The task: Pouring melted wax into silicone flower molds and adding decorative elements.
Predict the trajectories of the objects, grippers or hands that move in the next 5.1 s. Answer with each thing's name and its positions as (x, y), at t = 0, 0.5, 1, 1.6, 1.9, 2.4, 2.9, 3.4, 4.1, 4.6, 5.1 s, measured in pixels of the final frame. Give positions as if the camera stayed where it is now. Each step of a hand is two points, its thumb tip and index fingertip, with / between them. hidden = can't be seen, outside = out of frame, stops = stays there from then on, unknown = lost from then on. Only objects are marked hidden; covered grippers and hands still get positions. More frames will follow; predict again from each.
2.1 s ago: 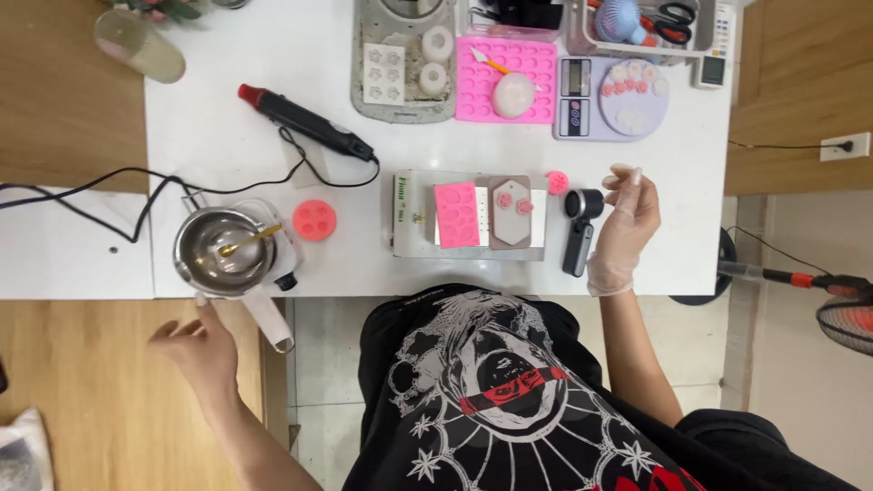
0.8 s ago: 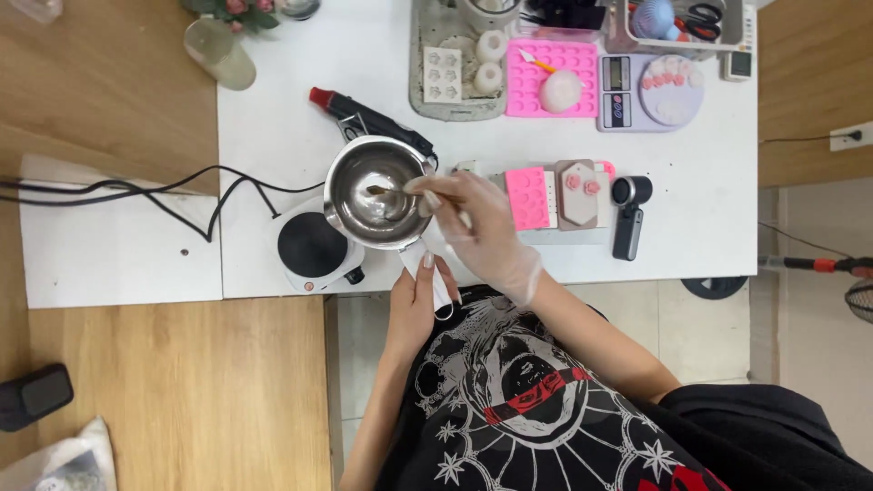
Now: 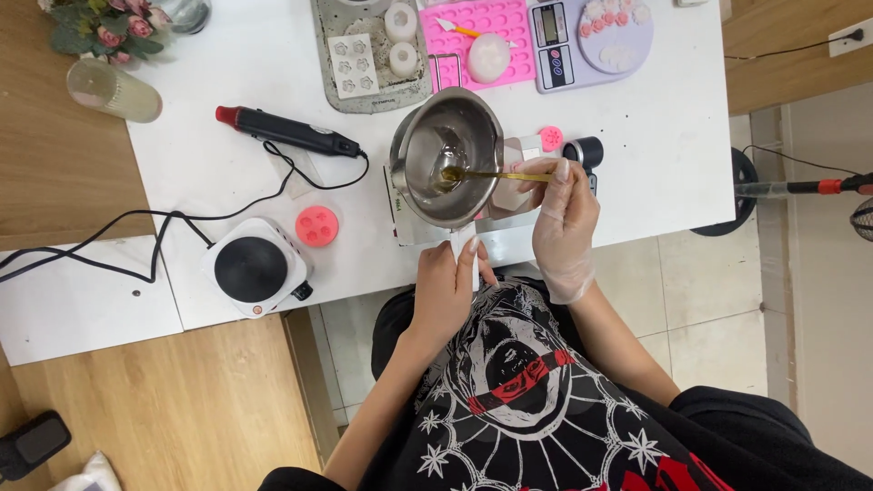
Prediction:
steel melting pot with white handle: (449, 158) (446, 160) (371, 169) (348, 175) (353, 176) (365, 176) (415, 174) (378, 183) (371, 181) (369, 180) (361, 190)
long gold spoon: (502, 175) (505, 176) (553, 194) (547, 193) (548, 193) (550, 182) (460, 169) (405, 179) (392, 176) (392, 174) (392, 181)
small pink wax rose: (584, 31) (584, 31) (584, 31) (584, 31) (584, 31) (584, 31) (584, 31) (584, 31) (584, 31) (592, 33) (540, 181)
left hand: (473, 239)/(483, 262) (470, 239)/(482, 262) (414, 239)/(434, 259) (395, 243)/(415, 261) (399, 243)/(419, 262) (407, 245)/(425, 264) (445, 249)/(458, 272) (423, 253)/(442, 273) (427, 243)/(445, 263) (426, 244)/(443, 261) (413, 254)/(431, 270)
right hand: (561, 168)/(530, 172) (578, 148)/(539, 164) (618, 179)/(584, 188) (608, 181)/(578, 188) (606, 182)/(578, 189) (617, 168)/(583, 176) (511, 160)/(490, 169) (592, 87)/(598, 74) (579, 39)/(590, 39) (586, 39)/(595, 35) (543, 192)/(548, 171)

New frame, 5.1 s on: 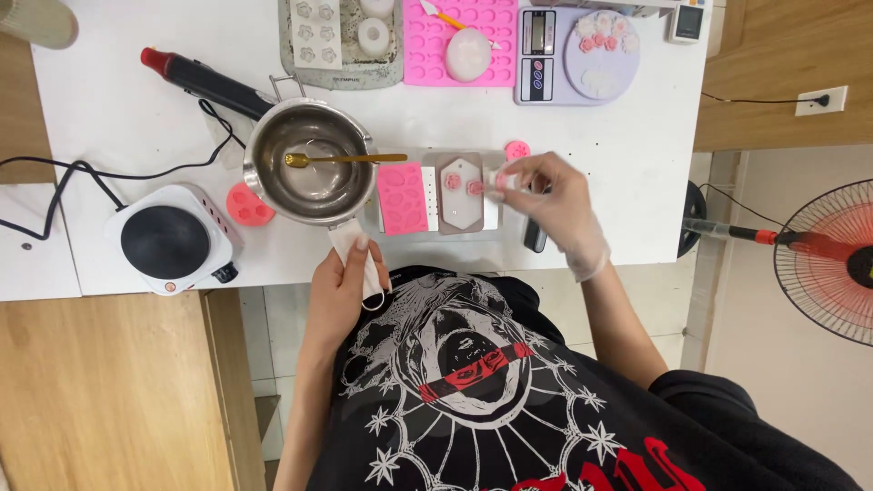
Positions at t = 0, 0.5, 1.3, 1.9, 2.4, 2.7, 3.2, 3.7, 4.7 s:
steel melting pot with white handle: (310, 162) (313, 164) (315, 164) (320, 162) (326, 158) (332, 156) (354, 157) (365, 162) (383, 156)
long gold spoon: (346, 158) (344, 164) (344, 167) (352, 165) (359, 161) (364, 159) (384, 162) (393, 165) (419, 143)
small pink wax rose: (499, 181) (465, 206) (459, 200) stops
left hand: (358, 239)/(377, 259) (352, 245)/(368, 270) (351, 245)/(366, 269) (356, 245)/(369, 268) (359, 243)/(372, 267) (364, 242)/(376, 268) (378, 244)/(389, 270) (387, 243)/(394, 272) (399, 243)/(406, 275)
right hand: (501, 192)/(509, 172) (461, 216)/(472, 202) (468, 204)/(495, 167) (462, 209)/(517, 156) (459, 211)/(514, 152) (454, 209)/(513, 151) (454, 205)/(511, 150) (453, 206)/(510, 148) (462, 153)/(444, 137)

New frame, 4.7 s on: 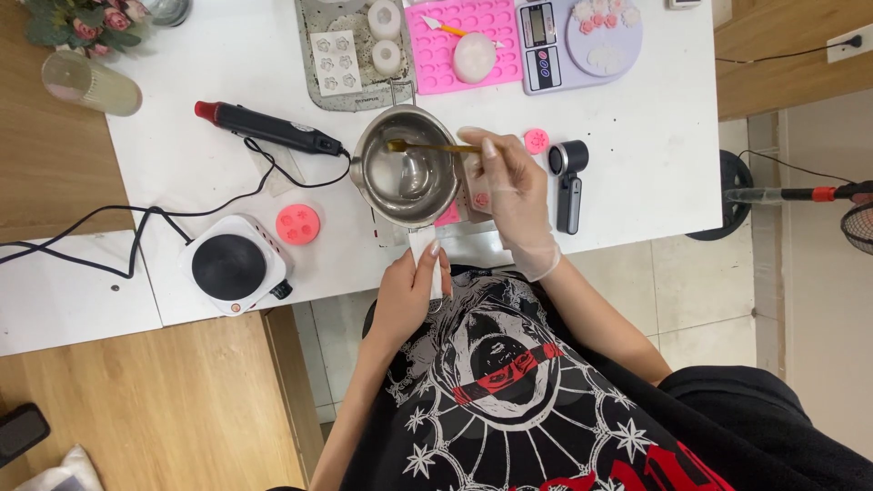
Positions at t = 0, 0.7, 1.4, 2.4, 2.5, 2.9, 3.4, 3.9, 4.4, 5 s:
steel melting pot with white handle: (408, 165) (418, 159) (425, 154) (413, 155) (415, 157) (414, 158) (416, 158) (424, 159) (421, 156) (400, 154)
long gold spoon: (439, 147) (469, 158) (489, 152) (554, 188) (556, 189) (556, 188) (562, 188) (527, 167) (475, 158) (444, 146)
left hand: (432, 244)/(443, 275) (439, 239)/(447, 265) (445, 235)/(450, 260) (440, 232)/(451, 257) (441, 233)/(452, 257) (439, 235)/(451, 258) (441, 236)/(452, 259) (445, 237)/(453, 261) (446, 234)/(458, 256) (444, 227)/(457, 248)
right hand: (481, 150)/(463, 139) (528, 136)/(501, 149) (549, 137)/(523, 145) (616, 179)/(590, 185) (616, 182)/(589, 188) (616, 184)/(590, 191) (622, 183)/(595, 191) (595, 159)/(569, 163) (528, 165)/(509, 153) (616, 52)/(628, 34)

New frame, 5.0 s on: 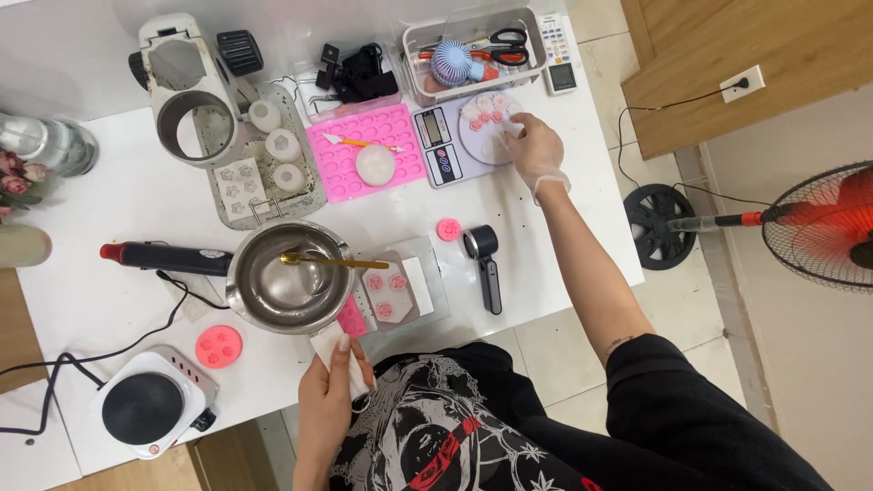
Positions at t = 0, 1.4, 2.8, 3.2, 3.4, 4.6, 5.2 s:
steel melting pot with white handle: (289, 277) (257, 286) (246, 289) (244, 285) (247, 279) (243, 288) (241, 288)
long gold spoon: (336, 261) (303, 267) (294, 272) (292, 269) (294, 266) (287, 276) (285, 275)
small pink wax rose: (496, 117) hidden (494, 136) (437, 252) (401, 312) (401, 301) (400, 299)
left hand: (342, 342)/(362, 358) (318, 346)/(343, 362) (308, 352)/(332, 367) (303, 347)/(328, 364) (304, 345)/(328, 363) (295, 353)/(320, 368) (295, 353)/(319, 367)
right hand: (505, 137)/(513, 120) (519, 128)/(525, 120) (489, 136)/(494, 134) (454, 243)/(452, 240) (422, 304)/(419, 299) (422, 289)/(437, 269) (413, 292)/(438, 263)

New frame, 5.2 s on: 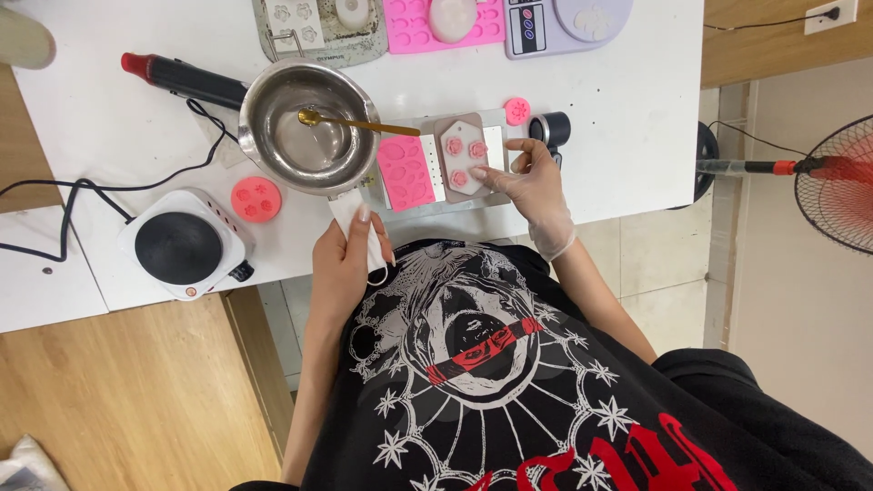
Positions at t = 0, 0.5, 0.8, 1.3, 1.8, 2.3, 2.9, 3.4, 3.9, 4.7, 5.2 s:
steel melting pot with white handle: (310, 128) (319, 126) (327, 130) (340, 133) (388, 119) (423, 113) (424, 108) (398, 103) (394, 110) (396, 112) (401, 112)
long gold spoon: (359, 123) (368, 123) (377, 127) (387, 131) (436, 120) (475, 97) (487, 116) (517, 115) (528, 131) (530, 127) (522, 102)
left hand: (363, 211)/(382, 232) (368, 210)/(388, 232) (373, 212)/(392, 234) (381, 213)/(399, 237) (422, 206)/(435, 232) (445, 205)/(449, 231) (444, 200)/(446, 226) (425, 192)/(431, 221) stops
right hand: (477, 176)/(505, 151) (475, 174)/(503, 147) (478, 175)/(505, 149) (491, 166)/(514, 137) (467, 150)/(477, 113) (532, 94)/(501, 97) (553, 97)/(523, 109) (590, 102)/(558, 111) (589, 121)/(561, 132) (589, 120)/(561, 129) (601, 88)/(567, 97)

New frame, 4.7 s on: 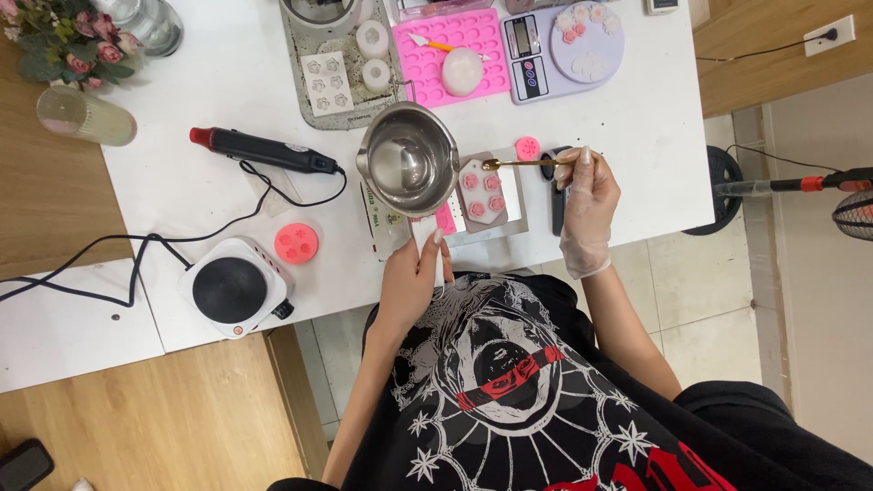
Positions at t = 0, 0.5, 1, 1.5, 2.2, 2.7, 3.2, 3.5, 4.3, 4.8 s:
steel melting pot with white handle: (409, 158) (414, 158) (425, 155) (397, 157) (402, 163) (394, 164) (374, 168) (365, 171) (339, 185) (334, 187)
long gold spoon: (532, 162) (521, 141) (478, 154) (432, 148) (436, 155) (427, 155) (409, 160) (399, 165) (373, 175) (369, 176)
small pink wax rose: (569, 37) (569, 37) (569, 37) (569, 37) (569, 37) (582, 46) (532, 107) (482, 169) (484, 137) (490, 126)
left hand: (435, 233)/(443, 259) (441, 231)/(448, 257) (451, 232)/(461, 256) (441, 229)/(454, 252) (447, 233)/(463, 255) (440, 233)/(455, 255) (421, 237)/(438, 261) (412, 243)/(429, 265) (392, 253)/(411, 269) (391, 254)/(410, 270)
right hand: (586, 152)/(561, 162) (592, 124)/(562, 133) (509, 151)/(493, 143) (581, 67)/(588, 46) (569, 53)/(576, 47) (573, 50)/(580, 48) (530, 116)/(538, 106) (487, 176)/(491, 163) (491, 146)/(487, 130) (491, 132)/(491, 122)

